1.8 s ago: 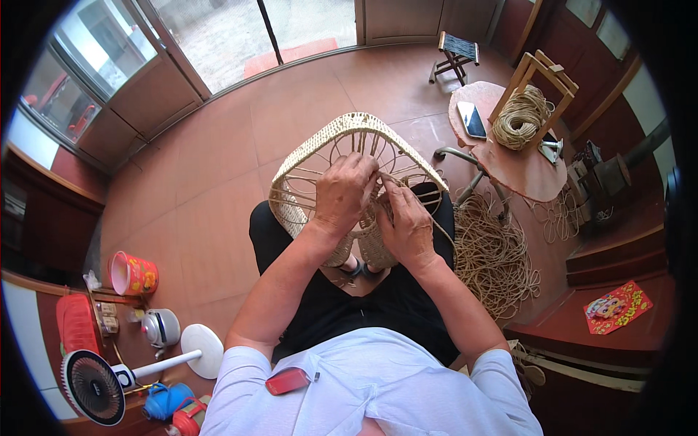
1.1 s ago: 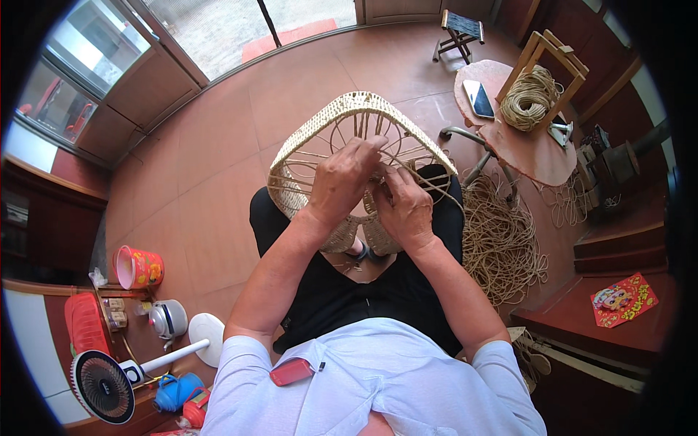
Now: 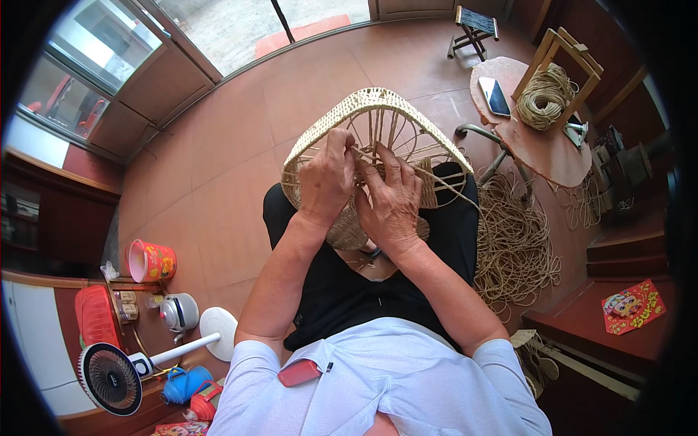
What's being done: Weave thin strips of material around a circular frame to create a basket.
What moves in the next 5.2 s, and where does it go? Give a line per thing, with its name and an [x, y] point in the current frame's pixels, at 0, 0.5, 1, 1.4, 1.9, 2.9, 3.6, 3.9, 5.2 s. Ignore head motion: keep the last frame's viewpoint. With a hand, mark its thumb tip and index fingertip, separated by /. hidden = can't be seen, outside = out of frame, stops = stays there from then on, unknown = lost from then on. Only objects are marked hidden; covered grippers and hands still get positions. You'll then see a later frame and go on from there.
tan weaving cord: [438, 183] [337, 160] [251, 232] [303, 212] [306, 218] [274, 210] [254, 247] [332, 236] [317, 191]
left hand: [350, 148]/[346, 139] [314, 173]/[315, 159] [146, 282]/[156, 282] [219, 248]/[218, 245] [246, 216]/[246, 207] [339, 152]/[334, 146] [163, 315]/[168, 315] [221, 235]/[223, 228] [358, 173]/[360, 150]
right hand: [363, 189]/[363, 157] [366, 185]/[359, 168] [353, 176]/[355, 172] [359, 165]/[364, 161] [364, 159]/[370, 155] [359, 171]/[359, 161] [360, 168]/[364, 166] [367, 161]/[373, 161] [374, 145]/[381, 142]

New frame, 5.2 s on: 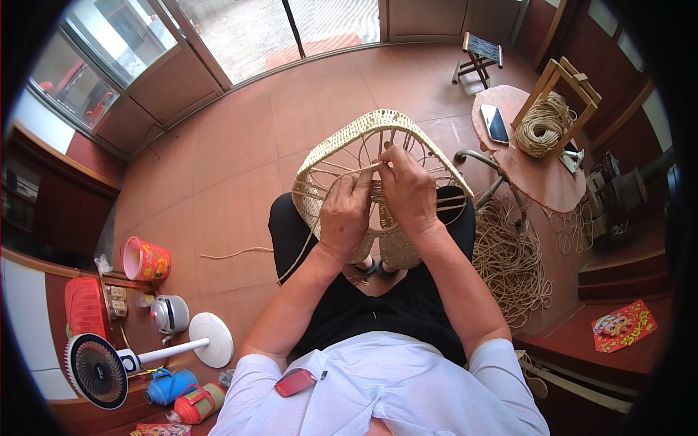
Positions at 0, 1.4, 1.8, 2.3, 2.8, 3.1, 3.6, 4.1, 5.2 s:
tan weaving cord: [325, 202] [431, 151] [433, 134] [512, 218] [462, 217] [462, 192] [443, 146] [502, 206] [452, 199]
left hand: [365, 188]/[369, 166] [409, 185]/[406, 181] [408, 191]/[404, 181] [415, 194]/[419, 181] [409, 182]/[410, 178] [410, 175]/[406, 175] [409, 193]/[407, 179] [424, 187]/[419, 176] [403, 170]/[400, 166]
right hand: [382, 161]/[389, 159] [443, 187]/[452, 164] [426, 183]/[446, 152] [570, 246]/[574, 240] [554, 308]/[553, 308] [487, 265]/[481, 256] [419, 181]/[437, 147] [546, 220]/[547, 207] [404, 203]/[411, 171]

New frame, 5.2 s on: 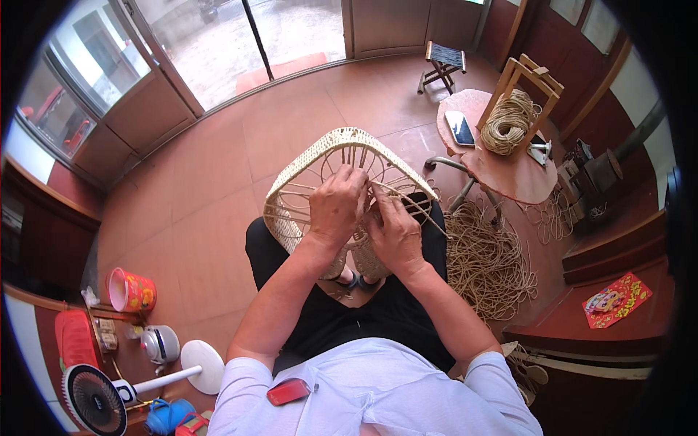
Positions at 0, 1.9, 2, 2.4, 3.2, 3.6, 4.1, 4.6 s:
tan weaving cord: [417, 207] [342, 136] [347, 135] [265, 216] [241, 262] [260, 232] [257, 225] [238, 229]
left hand: [367, 185]/[363, 181] [327, 178]/[315, 177] [323, 178]/[313, 178] [208, 234]/[210, 223] [134, 306]/[139, 308] [304, 262]/[309, 258] [316, 185]/[313, 178] [147, 240]/[152, 241]
right hand: [371, 216]/[375, 185] [337, 216]/[335, 187] [337, 217]/[336, 188] [324, 207]/[322, 197] [332, 193]/[335, 191] [332, 190]/[335, 187] [330, 201]/[332, 190] [324, 199]/[326, 193]

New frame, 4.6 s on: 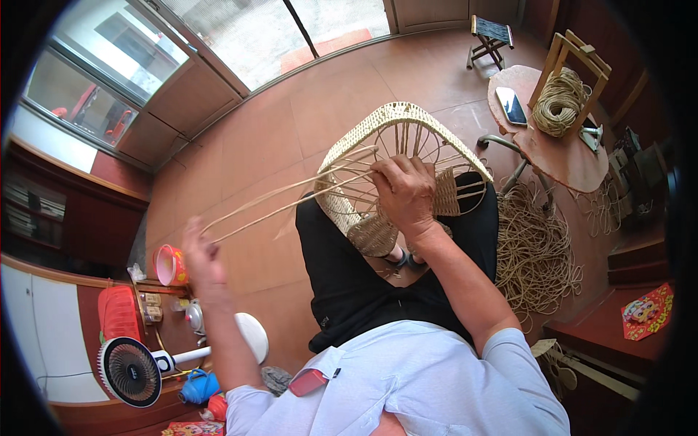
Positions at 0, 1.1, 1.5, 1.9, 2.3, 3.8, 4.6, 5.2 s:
tan weaving cord: [286, 207] [338, 192] [328, 188] [330, 179] [465, 158] [552, 222] [452, 166] [451, 132]
left hand: [192, 221]/[198, 222] [384, 172]/[383, 162] [397, 171]/[398, 163] [396, 170]/[396, 163] [424, 167]/[420, 163] [426, 182]/[431, 166] [427, 176]/[426, 168] [436, 180]/[427, 164]
right hand: [372, 175]/[375, 170] [401, 152]/[409, 150] [397, 149]/[402, 131] [420, 165]/[427, 147] [502, 152]/[510, 149] [628, 316]/[625, 323] [462, 190]/[458, 173] [465, 166]/[465, 177]

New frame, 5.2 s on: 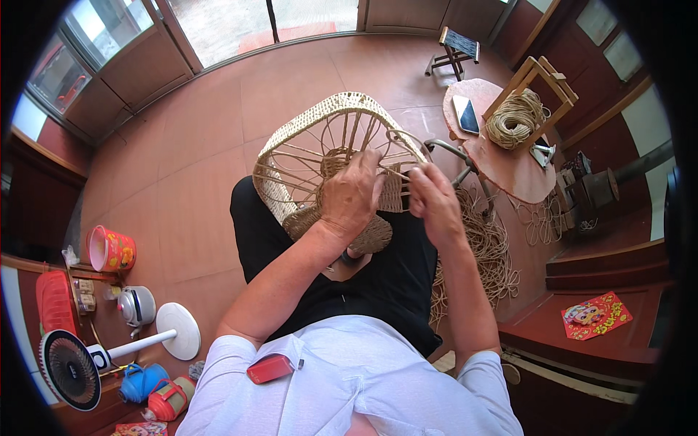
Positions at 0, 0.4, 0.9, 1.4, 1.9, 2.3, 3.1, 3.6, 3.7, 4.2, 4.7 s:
tan weaving cord: [406, 133] [487, 208] [431, 147] [402, 161] [387, 159] [417, 182] [398, 180] [291, 161] [268, 154] [212, 207] [206, 206]
left hand: [383, 178]/[376, 161] [391, 171]/[388, 162] [373, 153]/[367, 151] [365, 154]/[365, 147] [358, 157]/[368, 137] [309, 147]/[318, 125] [317, 145]/[307, 143] [252, 155]/[250, 147] [220, 158]/[222, 148] [102, 241]/[109, 243] [97, 265]/[104, 265]
right hand: [415, 167]/[413, 178] [558, 253]/[557, 264] [483, 236]/[483, 225] [366, 186]/[372, 156] [359, 185]/[362, 165] [358, 179]/[357, 155] [328, 188]/[328, 153] [333, 186]/[336, 156] [330, 183]/[331, 157] [313, 167]/[314, 162] [326, 153]/[331, 150]

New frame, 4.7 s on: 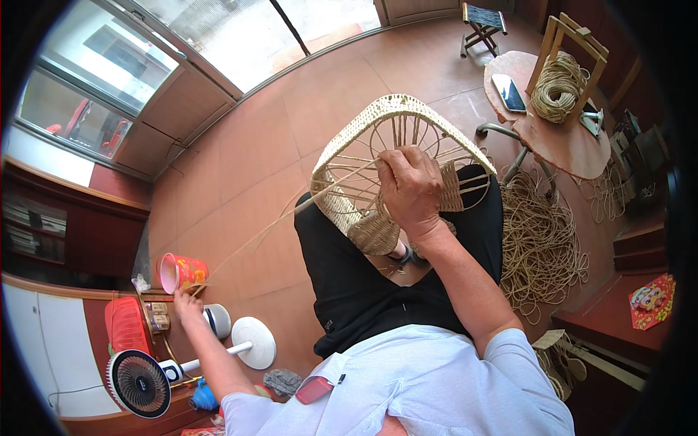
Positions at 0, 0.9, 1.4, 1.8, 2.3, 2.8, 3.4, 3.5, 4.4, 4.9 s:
tan weaving cord: [278, 221] [327, 166] [351, 173] [285, 219] [317, 190] [383, 143] [376, 152] [371, 152] [375, 144] [465, 156]
left hand: [174, 285]/[181, 285] [367, 168]/[363, 153] [347, 165]/[340, 159] [173, 249]/[184, 245] [247, 242]/[251, 233] [381, 163]/[377, 156] [392, 165]/[391, 159] [395, 162]/[392, 156] [397, 164]/[397, 161] [422, 166]/[418, 160]
right hand: [380, 160]/[384, 157] [380, 175]/[385, 164] [376, 182]/[381, 171] [364, 181]/[370, 172] [396, 153]/[389, 162] [406, 145]/[399, 150] [411, 141]/[416, 135] [406, 140]/[411, 136] [398, 147]/[398, 128] [513, 151]/[514, 145]

